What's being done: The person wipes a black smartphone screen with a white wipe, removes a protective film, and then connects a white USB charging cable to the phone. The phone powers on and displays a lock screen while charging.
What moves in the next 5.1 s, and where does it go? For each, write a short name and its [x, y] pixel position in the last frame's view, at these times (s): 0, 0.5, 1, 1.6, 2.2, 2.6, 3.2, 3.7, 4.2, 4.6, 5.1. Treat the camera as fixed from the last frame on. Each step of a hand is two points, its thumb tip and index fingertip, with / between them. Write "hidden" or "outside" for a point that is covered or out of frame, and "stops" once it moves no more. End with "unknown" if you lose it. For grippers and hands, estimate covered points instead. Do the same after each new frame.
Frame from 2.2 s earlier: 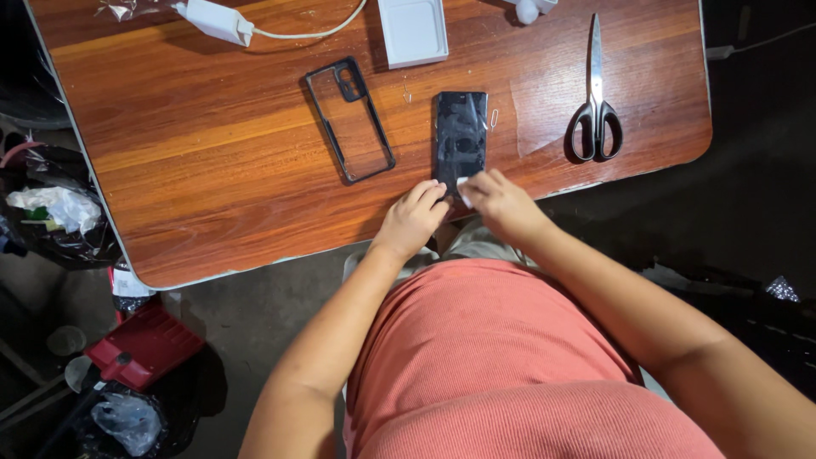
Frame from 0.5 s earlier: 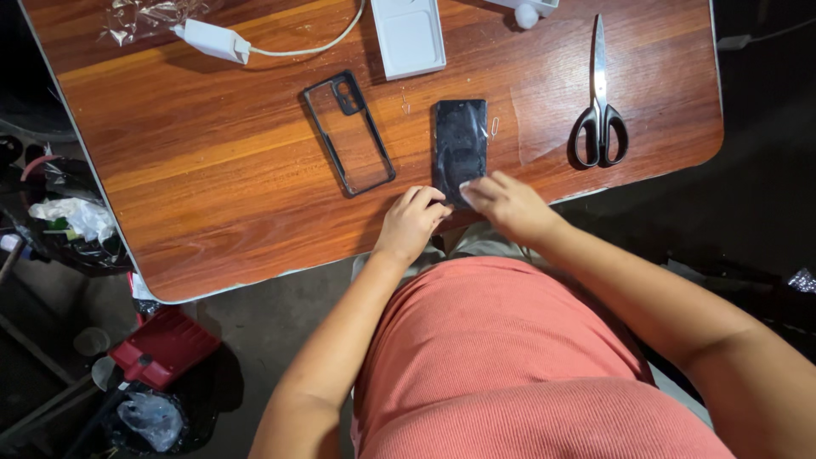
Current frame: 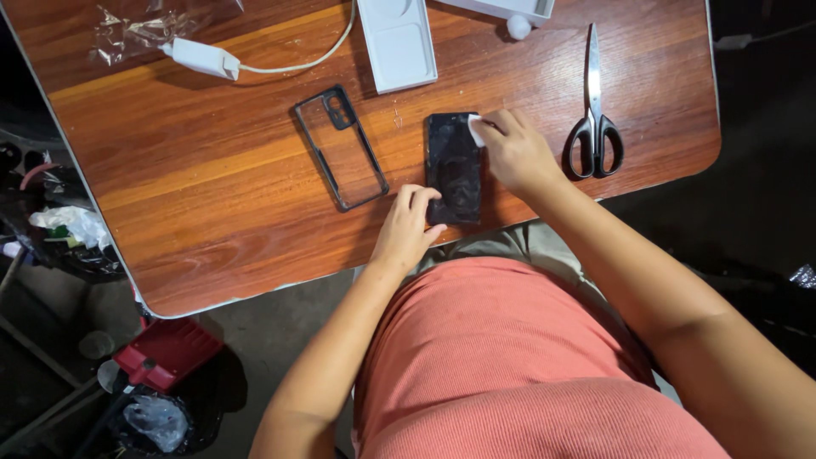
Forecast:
black smartphone: [453, 168] [456, 164] [460, 164] [460, 162] [461, 163] [461, 165] [460, 164] [461, 165] [460, 166] [464, 162] [394, 141]
white wipe: [477, 130] [457, 192] [448, 162] [453, 195] [472, 218] [508, 187] [544, 177] stops
left hand: [443, 229]/[436, 196] [449, 230]/[439, 176] [463, 237]/[433, 177] [457, 223]/[431, 175] [459, 222]/[432, 175] [460, 222]/[432, 175] [457, 222]/[432, 175] [456, 227]/[436, 176] [455, 228]/[435, 176] [457, 226]/[435, 175] [403, 210]/[358, 162]
right hand: [494, 142]/[476, 123] [471, 205]/[458, 192] [464, 175]/[448, 155] [464, 209]/[451, 193] [486, 234]/[469, 217] [527, 200]/[508, 186] [485, 192]/[499, 181] [483, 202]/[492, 182] [482, 202]/[485, 195] [486, 195]/[481, 186] [430, 176]/[422, 163]

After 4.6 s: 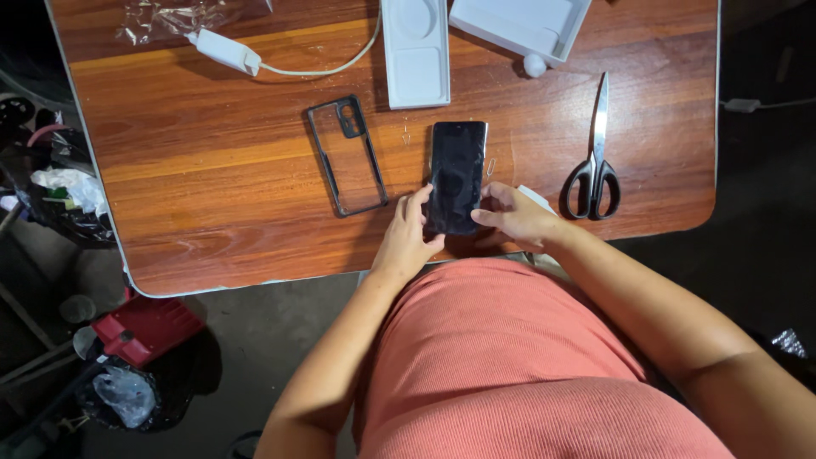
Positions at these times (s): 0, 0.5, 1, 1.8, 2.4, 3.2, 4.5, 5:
black smartphone: [456, 177] [392, 149] [341, 143] [336, 144] [337, 148] [345, 144] [347, 129] [355, 123]
left hand: [442, 238]/[427, 186] [393, 215]/[355, 164] [348, 205]/[306, 156] [343, 211]/[303, 154] [343, 214]/[297, 152] [348, 212]/[303, 142] [330, 180]/[327, 171] [331, 180]/[333, 176]
right hand: [474, 212]/[471, 203] [422, 186]/[416, 173] [373, 174]/[371, 160] [369, 175]/[369, 158] [372, 176]/[376, 162] [377, 181]/[380, 168] [371, 171]/[368, 157] [374, 168]/[371, 154]

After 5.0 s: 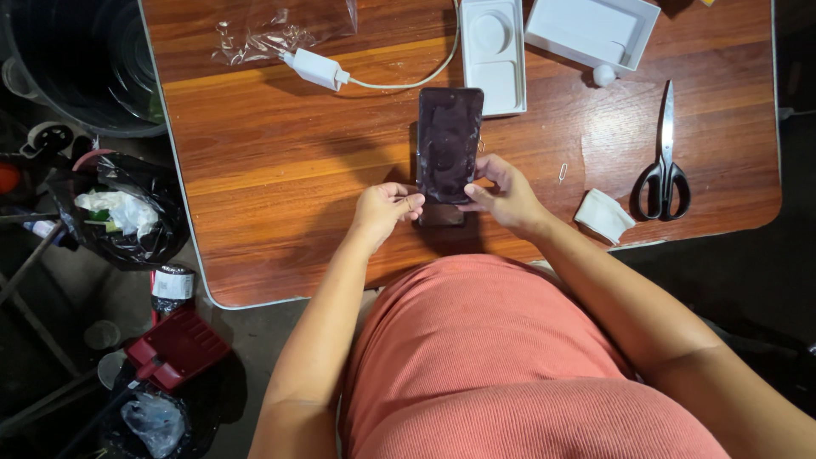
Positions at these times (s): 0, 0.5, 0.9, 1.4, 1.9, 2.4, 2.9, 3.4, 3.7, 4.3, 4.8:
black smartphone: [447, 145] [444, 150] [445, 168] [444, 168] [442, 166] [444, 166] [446, 172] [448, 188] [448, 198] [451, 215] [450, 220]
clear phone case with black rim: [441, 177] [441, 177] [441, 177] [441, 177] [441, 177] [441, 177] [444, 175] [448, 190] [449, 199] [451, 214] [450, 220]
left hand: [420, 199]/[418, 195] [425, 205]/[423, 195] [420, 216]/[410, 207] [421, 219]/[413, 201] [424, 221]/[431, 192] [456, 185]/[429, 95] [432, 127]/[435, 114] [431, 139]/[437, 129] [434, 157]/[432, 141] [437, 184]/[434, 168] [427, 179]/[425, 169]
right hand: [468, 188]/[466, 175] [466, 190]/[464, 177] [465, 202]/[475, 191] [464, 205]/[472, 192] [463, 207]/[471, 190] [464, 207]/[470, 193] [469, 209]/[478, 187] [477, 156]/[478, 140] [470, 150]/[463, 142] [467, 172]/[467, 167] [469, 173]/[470, 169]

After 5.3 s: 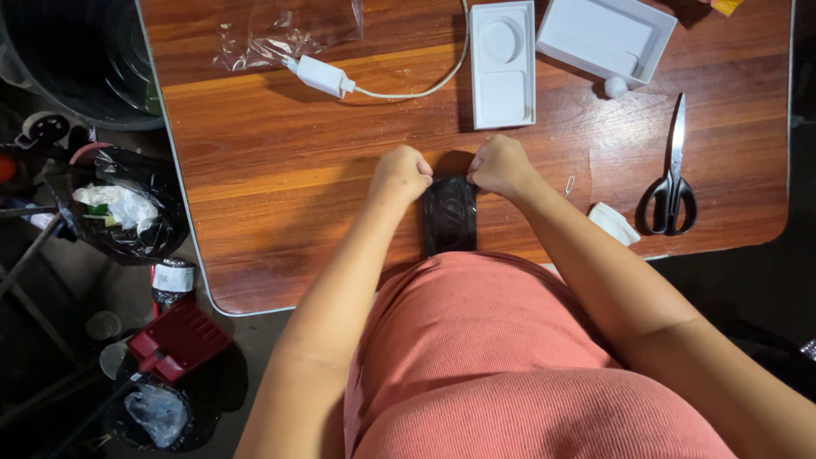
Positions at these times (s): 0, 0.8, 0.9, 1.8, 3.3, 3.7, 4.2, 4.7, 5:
black smartphone: [450, 224] [453, 229] [454, 230] [456, 229] [444, 180] [442, 178] [438, 178] [442, 155] [452, 138]
clear phone case with black rim: [450, 224] [454, 229] [454, 230] [456, 229] [444, 183] [441, 180] [438, 179] [442, 156] [452, 138]
left hand: [426, 181]/[427, 175] [425, 189]/[427, 181] [426, 191]/[429, 182] [428, 190]/[429, 187] [419, 134]/[420, 137] [413, 131]/[418, 127] [402, 133]/[406, 132] [410, 135]/[412, 134] [434, 179]/[432, 164]
right hand: [473, 177]/[473, 172] [475, 186]/[472, 181] [473, 187]/[469, 182] [476, 188]/[473, 182] [429, 129]/[435, 126] [435, 130]/[427, 125] [470, 160]/[466, 165] [468, 160]/[465, 160] [480, 148]/[470, 145]

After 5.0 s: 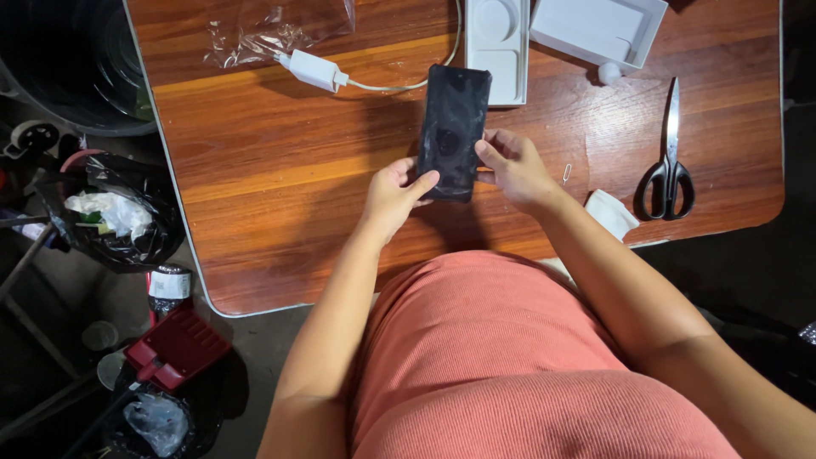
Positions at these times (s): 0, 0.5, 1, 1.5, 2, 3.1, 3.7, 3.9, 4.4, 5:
black smartphone: [453, 134] [461, 131] [488, 119] [522, 113] [539, 117] [507, 141] [491, 172] [492, 175] stops
clear phone case with black rim: [453, 134] [461, 131] [488, 119] [522, 113] [539, 117] [507, 141] [491, 172] [492, 175] stops
left hand: [435, 174]/[433, 161] [454, 196]/[447, 176] [462, 182]/[430, 153] [471, 168]/[461, 166] [495, 165]/[485, 160] [487, 137]/[459, 108] [479, 133]/[477, 119] [481, 141]/[479, 132] [475, 136]/[471, 131] [475, 136]/[467, 135]
right hand: [480, 143]/[470, 141] [490, 142]/[482, 138] [511, 137]/[503, 133] [542, 131]/[534, 127] [559, 133]/[553, 129] [537, 146]/[521, 130] [525, 126]/[512, 115] [526, 126]/[510, 121] [523, 125]/[505, 123] [530, 121]/[507, 124]

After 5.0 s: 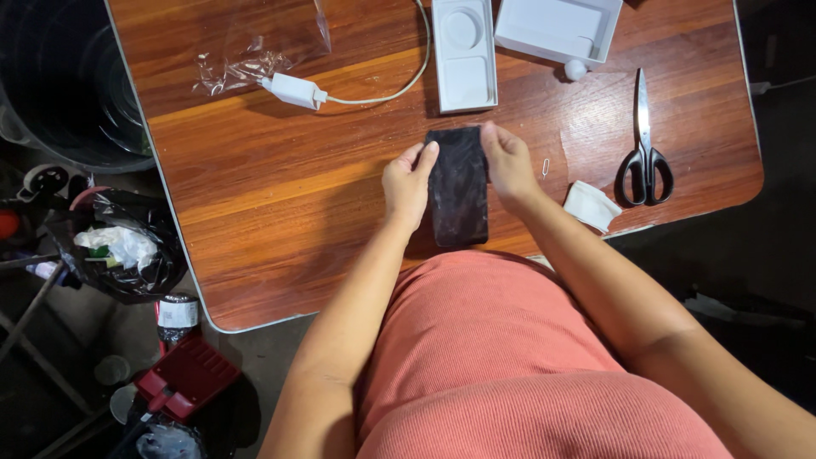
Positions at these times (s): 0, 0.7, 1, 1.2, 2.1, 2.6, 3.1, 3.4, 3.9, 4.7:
white wipe: [592, 207] [592, 207] [592, 207] [592, 207] [592, 207] [592, 207] [570, 210] [510, 212] [470, 171] [446, 154]
left hand: [435, 145]/[430, 144] [428, 137]/[427, 137] [427, 138]/[428, 137] [429, 137]/[430, 137] [447, 225]/[439, 203] [444, 238]/[421, 211] [453, 247]/[455, 236] [458, 253]/[463, 239] stops
right hand: [487, 127]/[467, 131] [473, 139]/[462, 137] [472, 137]/[464, 137] [476, 136]/[465, 141] [488, 140]/[478, 146] [509, 168]/[512, 153] [577, 223]/[568, 203] [526, 226]/[517, 214] [490, 185]/[467, 176] [466, 166]/[443, 154]

